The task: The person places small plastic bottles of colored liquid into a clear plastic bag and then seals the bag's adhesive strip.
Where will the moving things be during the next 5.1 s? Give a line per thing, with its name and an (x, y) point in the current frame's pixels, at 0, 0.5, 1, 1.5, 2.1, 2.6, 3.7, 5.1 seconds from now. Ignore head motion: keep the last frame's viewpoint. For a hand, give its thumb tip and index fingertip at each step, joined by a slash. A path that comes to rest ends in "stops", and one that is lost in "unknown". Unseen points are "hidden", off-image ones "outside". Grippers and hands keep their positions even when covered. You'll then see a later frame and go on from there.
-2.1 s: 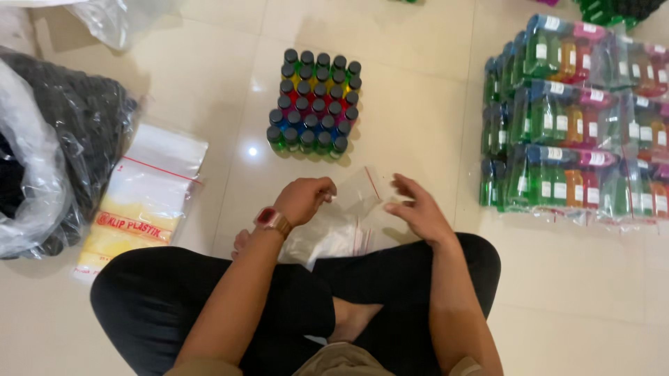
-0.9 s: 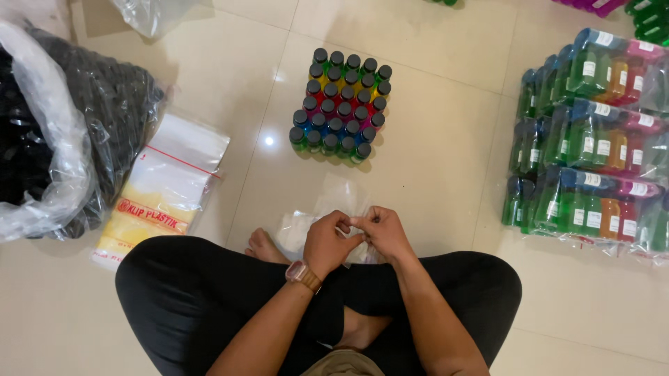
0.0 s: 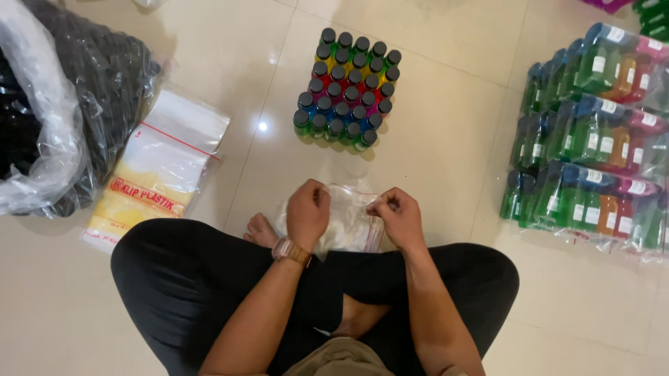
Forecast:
clear zip bag with red strip: (347, 201) (337, 190) (361, 200) (347, 209) (344, 200) (329, 205) (326, 186) (327, 182)
left hand: (324, 190)/(325, 192) (354, 211)/(345, 203) (350, 215)/(342, 196) (343, 198)/(334, 197) (341, 210)/(323, 181) (293, 192)/(285, 191) (338, 202)/(327, 199) (344, 201)/(332, 197)
right hand: (375, 204)/(377, 205) (352, 209)/(355, 204) (396, 185)/(392, 182) (364, 203)/(368, 190) (381, 185)/(379, 183) (384, 188)/(380, 187) (370, 153)/(369, 132) (402, 96)/(400, 80)

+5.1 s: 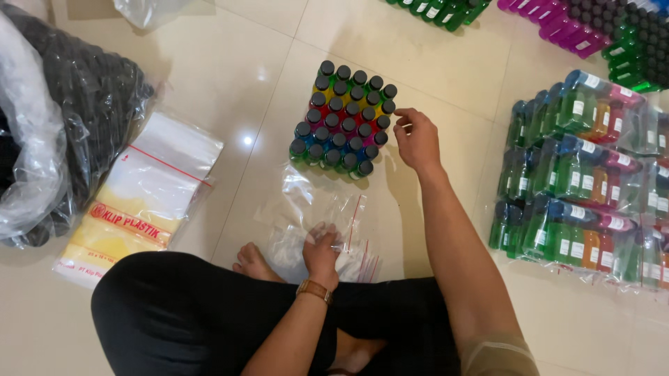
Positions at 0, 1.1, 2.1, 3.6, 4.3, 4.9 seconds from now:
clear zip bag with red strip: (319, 209) (322, 206) (321, 206) (312, 216) (316, 219) (311, 220)
blue bottle with black cap: (369, 155) (369, 155) (369, 155) (339, 221) (326, 216) (320, 209)
left hand: (336, 229)/(324, 224) (339, 231)/(329, 225) (339, 232)/(330, 225) (351, 233)/(329, 225) (299, 205)/(253, 205) (300, 185)/(272, 166)
right hand: (397, 128)/(395, 113) (385, 127)/(385, 116) (389, 127)/(389, 113) (353, 230)/(363, 227) (342, 236)/(338, 223) (330, 223)/(335, 212)

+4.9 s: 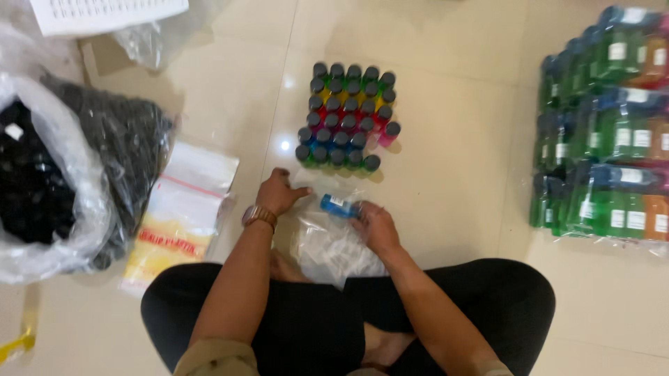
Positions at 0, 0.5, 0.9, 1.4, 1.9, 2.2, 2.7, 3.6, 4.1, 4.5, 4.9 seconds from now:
clear zip bag with red strip: (329, 219) (333, 226) (335, 226) (332, 225) (337, 226) (332, 226) (334, 227) (344, 230) stops
blue bottle with black cap: (339, 207) (338, 212) (337, 207) (325, 202) (322, 203) (316, 200) (311, 196) (330, 202) (331, 202) (327, 198) (324, 193)
left hand: (312, 188)/(286, 173) (309, 218)/(297, 192) (308, 214)/(297, 178) (311, 210)/(309, 176) (309, 214)/(306, 182) (308, 211)/(304, 182) (304, 205)/(304, 181) (320, 213)/(321, 192) (319, 212)/(321, 191) (317, 209)/(319, 188) (313, 203)/(318, 183)
right hand: (350, 220)/(353, 208) (346, 224)/(355, 215) (348, 231)/(354, 215) (350, 236)/(343, 220) (343, 225)/(340, 212) (340, 229)/(337, 222) (336, 234)/(336, 224) (351, 218)/(351, 204) (376, 208)/(365, 195) (346, 217)/(350, 199) (356, 216)/(352, 202)

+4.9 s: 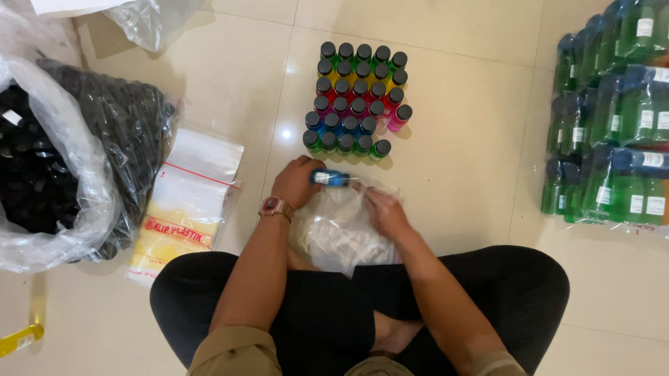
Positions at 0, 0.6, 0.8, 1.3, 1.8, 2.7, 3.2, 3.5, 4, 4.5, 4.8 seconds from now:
green bottle with black cap: (380, 150) (379, 149) (382, 153) (428, 193) (366, 201) (352, 199) (361, 205) (358, 201) (336, 193) stops
left hand: (319, 189)/(325, 168) (320, 185)/(323, 165) (319, 185)/(324, 165) (320, 185)/(325, 166) (319, 185)/(325, 166) (320, 185)/(325, 167) (322, 181)/(327, 163) (331, 199)/(331, 163) (332, 210)/(331, 166) (324, 183)/(326, 158) (323, 184)/(323, 156)
right hand: (364, 202)/(360, 188) (378, 163)/(382, 141) (381, 162)/(384, 144) (436, 188)/(444, 179) (377, 198)/(386, 202) (362, 211)/(364, 194) (367, 219)/(374, 207) (369, 220)/(373, 207) (355, 217)/(355, 204) (347, 214)/(349, 201) (338, 212)/(343, 192)

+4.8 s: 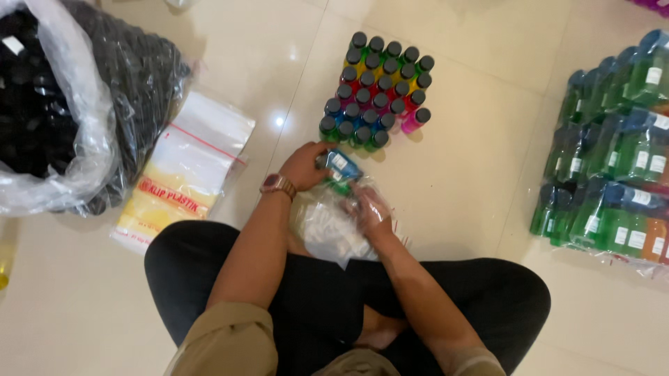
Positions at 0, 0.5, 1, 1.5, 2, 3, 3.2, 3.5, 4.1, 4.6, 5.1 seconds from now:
green bottle with black cap: (340, 186) (339, 182) (345, 182) (350, 183) (347, 183) (338, 180) (339, 181) (337, 183) (335, 180) (332, 175) (322, 175)
left hand: (332, 173)/(337, 146) (332, 174)/(325, 144) (336, 176)/(326, 153) (341, 181)/(333, 153) (339, 179)/(340, 150) (332, 186)/(342, 145) (333, 188)/(343, 145) (332, 190)/(344, 146) (329, 186)/(341, 144) (326, 184)/(340, 142) (309, 190)/(314, 159)
right hand: (342, 203)/(350, 185) (344, 201)/(348, 181) (359, 186)/(363, 177) (368, 183)/(371, 173) (350, 196)/(358, 183) (353, 191)/(352, 183) (349, 188)/(349, 180) (350, 178)/(349, 180) (348, 196)/(351, 194) (346, 200)/(342, 187) (345, 197)/(343, 184)

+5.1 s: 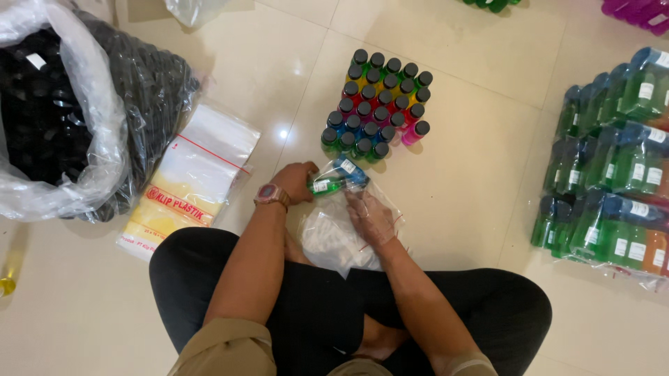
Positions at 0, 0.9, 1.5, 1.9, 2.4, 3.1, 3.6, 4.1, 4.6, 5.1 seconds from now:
clear zip bag with red strip: (353, 206) (352, 207) (368, 213) (358, 210) (361, 210) (363, 209) stops
green bottle with black cap: (378, 153) (378, 153) (378, 153) (380, 152) (388, 165) (396, 168) (379, 150) stops
green bottle with black cap: (422, 81) (422, 81) (422, 81) (422, 81) (422, 81) (422, 81) (422, 81) (422, 81) (426, 86) (479, 181)
left hand: (312, 200)/(317, 170) (318, 203)/(315, 176) (334, 211)/(315, 196) (339, 207)/(316, 188) (335, 201)/(320, 185) (334, 196)/(321, 179) (336, 177)/(318, 166) (336, 170)/(317, 161) (321, 160)/(309, 154) (341, 168)/(329, 172)
right hand: (347, 208)/(346, 195) (342, 204)/(341, 185) (438, 196)/(434, 191) (374, 158)/(385, 142) (400, 173)/(396, 155) (401, 176)/(400, 157) (427, 127)/(430, 122) (420, 144)/(423, 129) (421, 83)/(429, 75) (491, 185)/(494, 177)

